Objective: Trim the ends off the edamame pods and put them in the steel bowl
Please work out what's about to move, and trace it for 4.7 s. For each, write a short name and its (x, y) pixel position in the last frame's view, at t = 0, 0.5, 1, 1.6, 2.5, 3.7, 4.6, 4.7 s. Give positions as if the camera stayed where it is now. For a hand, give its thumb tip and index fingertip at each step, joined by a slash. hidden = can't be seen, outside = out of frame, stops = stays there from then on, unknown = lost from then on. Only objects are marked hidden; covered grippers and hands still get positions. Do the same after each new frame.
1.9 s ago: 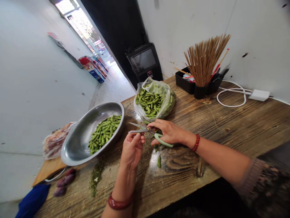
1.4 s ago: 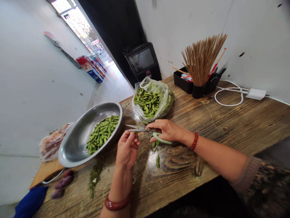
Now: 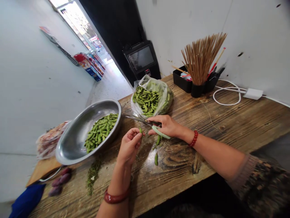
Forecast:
scissors with pale green handles: (149, 123) (149, 127) (148, 131) (150, 131) (149, 129) (150, 121) stops
handful of green edamame pods: (140, 131) (135, 130) (133, 135) (132, 134) (134, 133) (134, 134) (140, 136) (139, 134)
left hand: (143, 134)/(142, 132) (138, 132)/(137, 129) (142, 133)/(138, 133) (141, 133)/(138, 134) (137, 131)/(136, 129) (135, 130)/(135, 132) (150, 136)/(147, 135) (146, 134)/(143, 134)
right hand: (149, 134)/(147, 121) (149, 139)/(146, 125) (150, 145)/(145, 128) (152, 142)/(146, 130) (150, 143)/(146, 126) (151, 131)/(148, 119) (150, 128)/(148, 116) (150, 129)/(148, 117)

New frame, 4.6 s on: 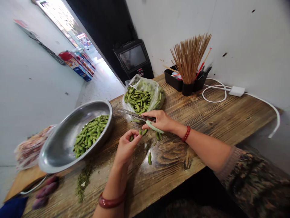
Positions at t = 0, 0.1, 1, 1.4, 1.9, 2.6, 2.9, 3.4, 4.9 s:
scissors with pale green handles: (143, 119) (143, 119) (142, 129) (142, 131) (142, 131) (142, 127) (142, 130) (142, 130) (143, 118)
handful of green edamame pods: (132, 137) (131, 135) (124, 136) (125, 136) (124, 137) (124, 139) (126, 139) (126, 138) (141, 134)
left hand: (143, 136)/(140, 136) (139, 135)/(136, 135) (130, 133)/(129, 133) (135, 133)/(132, 135) (134, 134)/(132, 134) (127, 132)/(127, 133) (129, 133)/(129, 132) (128, 132)/(128, 134) (146, 135)/(146, 133)
right hand: (143, 129)/(140, 116) (143, 130)/(140, 117) (145, 141)/(139, 126) (145, 143)/(139, 128) (145, 141)/(139, 130) (144, 140)/(140, 125) (145, 142)/(139, 127) (144, 140)/(140, 128) (144, 127)/(141, 115)

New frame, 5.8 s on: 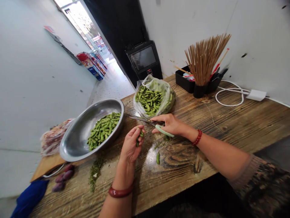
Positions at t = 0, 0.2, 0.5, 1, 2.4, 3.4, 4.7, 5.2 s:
scissors with pale green handles: (152, 122) (152, 122) (152, 123) (153, 125) (153, 129) (152, 125) (151, 122) (154, 112)
handful of green edamame pods: (140, 138) (139, 134) (138, 134) (144, 131) (144, 134) (135, 134) (135, 136) (86, 121)
left hand: (141, 129)/(143, 127) (147, 132)/(144, 127) (145, 131)/(143, 132) (145, 131)/(146, 128) (145, 132)/(147, 131) (137, 129)/(133, 128) (137, 128)/(135, 130) (100, 119)/(96, 119)
right hand: (153, 133)/(150, 121) (153, 133)/(150, 121) (153, 133)/(150, 121) (154, 137)/(149, 123) (157, 140)/(150, 127) (153, 139)/(150, 123) (153, 133)/(150, 121) (154, 122)/(152, 111)

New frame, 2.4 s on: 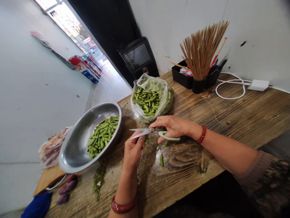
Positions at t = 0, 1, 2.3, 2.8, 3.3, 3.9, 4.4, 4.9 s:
scissors with pale green handles: (154, 131) (153, 127) (151, 124) (154, 114) (159, 102) (158, 103) (157, 104) (157, 105)
handful of green edamame pods: (145, 137) (135, 139) (135, 141) (81, 130) hidden hidden hidden hidden
left hand: (146, 135)/(148, 134) (136, 133)/(133, 132) (136, 132)/(135, 134) (96, 126)/(92, 127) (162, 155)/(156, 160) (159, 135)/(161, 131) (163, 134)/(166, 131) (164, 128)/(163, 126)
right hand: (159, 142)/(150, 129) (154, 141)/(150, 125) (154, 135)/(150, 123) (154, 125)/(151, 112) (157, 111)/(155, 102) (156, 112)/(155, 103) stops

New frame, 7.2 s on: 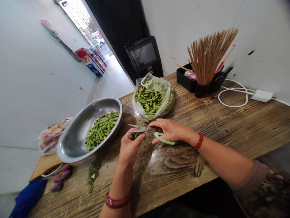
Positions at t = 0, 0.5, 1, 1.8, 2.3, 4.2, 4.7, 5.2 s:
scissors with pale green handles: (151, 130) (153, 126) (152, 130) (151, 131) (151, 125) (151, 124) (152, 123) (152, 121)
small bunch of green edamame pods: (135, 136) (141, 133) (137, 134) (138, 135) (139, 132) (100, 141) (140, 138) (138, 134)
left hand: (145, 134)/(142, 131) (139, 131)/(138, 131) (141, 132)/(141, 131) (141, 132)/(142, 132) (139, 130)/(138, 132) (106, 132)/(100, 127) (140, 131)/(142, 129) (141, 133)/(141, 127)
right hand: (153, 144)/(149, 128) (153, 139)/(150, 125) (154, 143)/(149, 127) (152, 144)/(148, 131) (152, 139)/(150, 126) (151, 134)/(149, 122) (151, 134)/(150, 121) (151, 132)/(150, 119)

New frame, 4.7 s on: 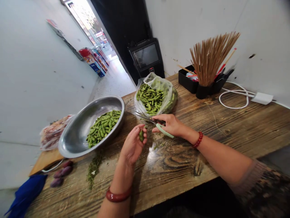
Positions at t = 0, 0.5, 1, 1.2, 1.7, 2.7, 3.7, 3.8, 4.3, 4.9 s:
scissors with pale green handles: (154, 122) (153, 120) (153, 121) (153, 121) (153, 125) (152, 129) stops
small bunch of green edamame pods: (141, 135) (140, 132) (139, 130) (142, 128) (139, 128) (138, 133) (140, 128) stops
left hand: (142, 128)/(143, 127) (142, 131)/(142, 125) (143, 129)/(143, 126) (141, 129)/(141, 125) (141, 129)/(143, 126) (142, 131)/(142, 129) (139, 129)/(135, 129) (137, 129)/(134, 129) (142, 130)/(139, 130) (141, 130)/(138, 131)
right hand: (153, 132)/(151, 120) (152, 130)/(151, 118) (153, 131)/(151, 119) (153, 132)/(151, 119) (153, 135)/(151, 123) (154, 143)/(148, 126) (153, 139)/(150, 124) (153, 141)/(150, 124) stops

